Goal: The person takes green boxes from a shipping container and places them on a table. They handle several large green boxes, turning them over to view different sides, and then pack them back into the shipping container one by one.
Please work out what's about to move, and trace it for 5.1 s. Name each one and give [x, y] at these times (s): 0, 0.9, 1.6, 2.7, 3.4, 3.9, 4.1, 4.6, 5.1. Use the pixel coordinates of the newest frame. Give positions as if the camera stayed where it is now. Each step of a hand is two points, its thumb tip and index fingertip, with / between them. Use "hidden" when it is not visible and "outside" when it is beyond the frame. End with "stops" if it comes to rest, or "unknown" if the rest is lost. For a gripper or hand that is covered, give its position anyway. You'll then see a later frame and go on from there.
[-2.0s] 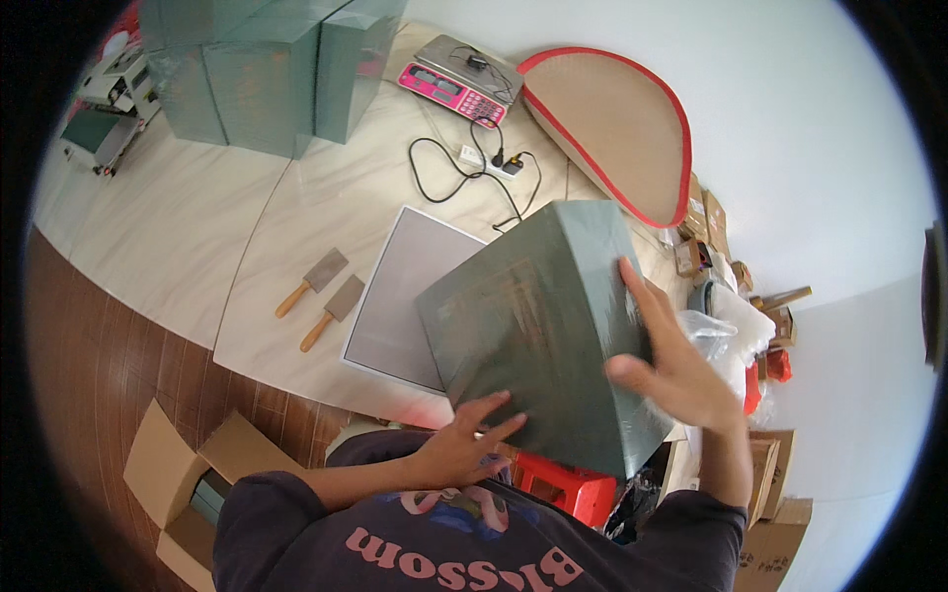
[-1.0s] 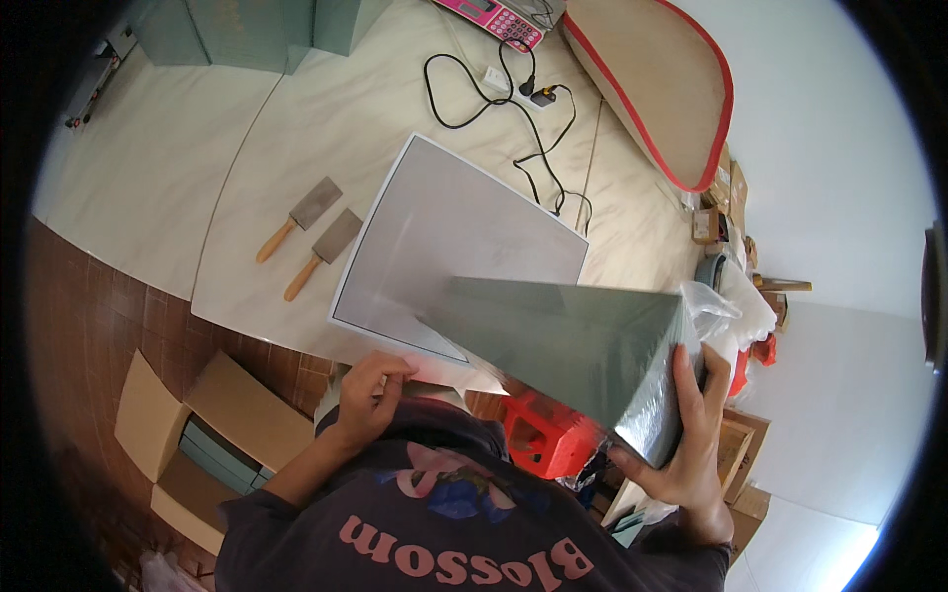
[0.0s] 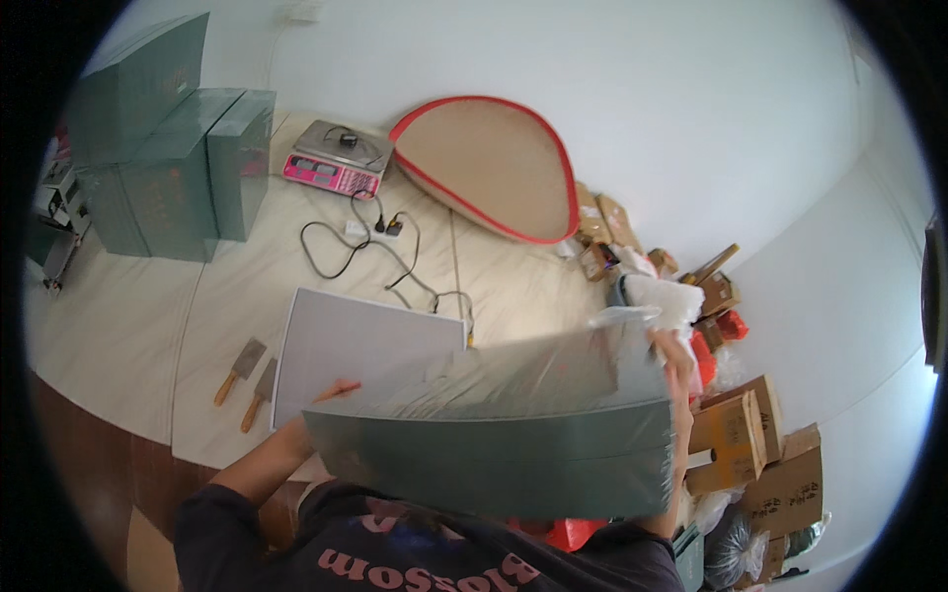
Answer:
large shrink-wrapped green box: [496, 429] [381, 342] [395, 330] [405, 326] [388, 321] [356, 346] [286, 349] [299, 267] [372, 271]
left hand: [345, 395]/[364, 392] [290, 376]/[282, 357] [279, 311]/[267, 267] [285, 322]/[265, 277] [255, 298]/[251, 259] [221, 339]/[229, 336] [200, 366]/[214, 372] [177, 265]/[190, 255] [358, 238]/[344, 187]
right hand: [658, 465]/[669, 349] [461, 400]/[460, 360] [511, 350]/[499, 323] [532, 336]/[516, 316] [509, 344]/[488, 323] [495, 345]/[474, 320] [410, 339]/[404, 307] [392, 367]/[417, 284] [409, 368]/[431, 299]

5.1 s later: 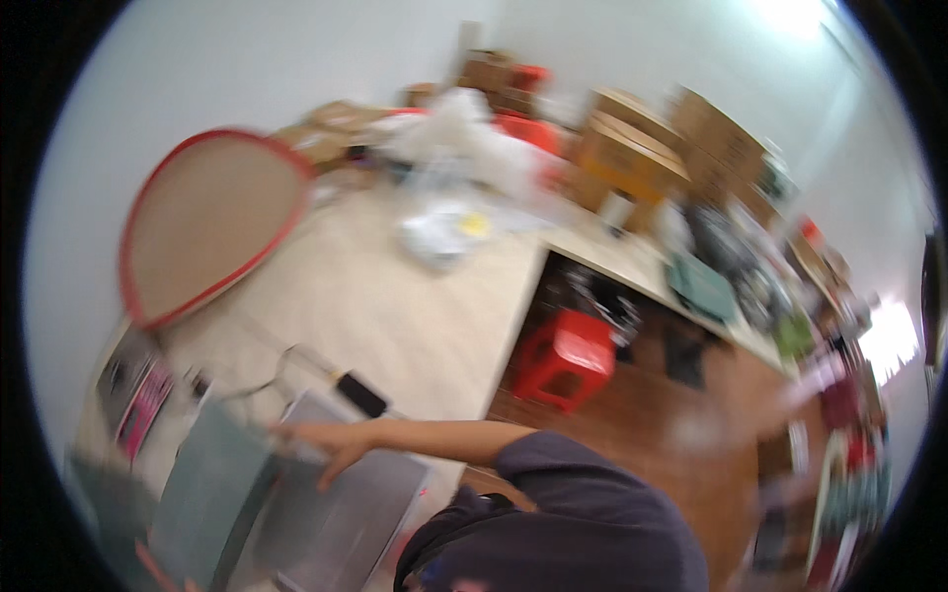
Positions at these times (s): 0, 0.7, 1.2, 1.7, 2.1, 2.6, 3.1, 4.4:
large shrink-wrapped green box: [215, 496] [210, 510] [206, 522] [227, 485] [224, 489] [224, 484] [218, 480] [185, 515]
left hand: [175, 534]/[134, 491] [221, 437]/[176, 389] [158, 545]/[121, 503] [185, 574]/[138, 522] [185, 575]/[140, 522] [178, 572]/[141, 517] [241, 555]/[220, 531] [206, 580]/[203, 548]
right hand: [330, 485]/[275, 418] [209, 422]/[181, 402] [223, 459]/[191, 432] [331, 469]/[288, 423] [328, 468]/[296, 437] [324, 468]/[290, 430] [318, 471]/[267, 409] [121, 478]/[119, 409]

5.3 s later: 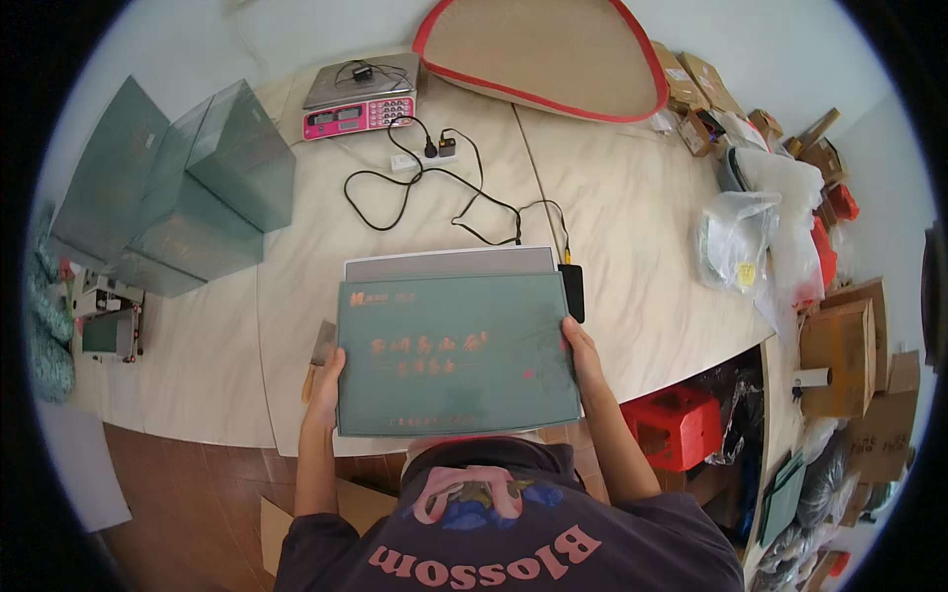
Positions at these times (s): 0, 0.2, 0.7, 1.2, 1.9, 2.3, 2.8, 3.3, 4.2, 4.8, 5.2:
large shrink-wrapped green box: [456, 355] [446, 326] [458, 335] [459, 320] [447, 308] [454, 326] [470, 332] [477, 333] [455, 315] [450, 378] [447, 361]
left hand: [339, 343]/[353, 338] [340, 320]/[342, 316] [344, 332]/[335, 318] [343, 302]/[339, 298] [273, 331]/[309, 304] [310, 385]/[339, 359] [361, 336]/[353, 328] [364, 343]/[364, 340] [355, 326]/[343, 308] [341, 386]/[339, 359] [339, 368]/[338, 343]
right hand: [568, 317]/[556, 309] [547, 293]/[546, 283] [551, 315]/[559, 294] [547, 288]/[548, 274] [626, 292]/[586, 280] [601, 348]/[572, 342] [606, 314]/[587, 315] [598, 308]/[580, 319] [575, 301]/[570, 292] [571, 372]/[566, 346] [572, 350]/[567, 326]

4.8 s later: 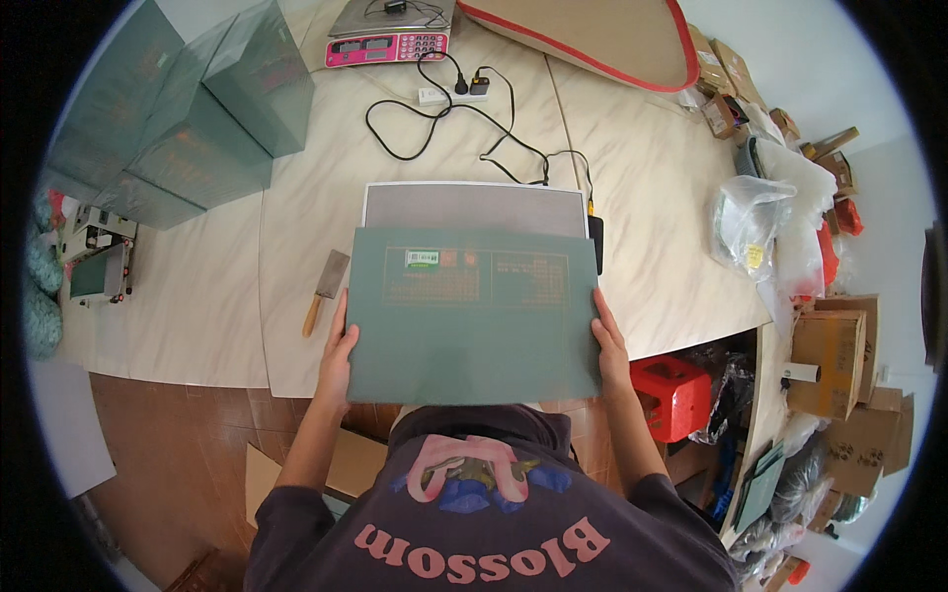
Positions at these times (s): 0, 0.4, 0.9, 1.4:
large shrink-wrapped green box: [474, 315] [473, 297] [433, 333] [421, 402]
left hand: [355, 319]/[352, 290] [354, 299]/[352, 272] [346, 402]/[344, 379] [373, 490]/[394, 460]
right hand: [596, 319]/[591, 294] [600, 297]/[594, 273] [533, 277]/[519, 253] [507, 422]/[469, 441]

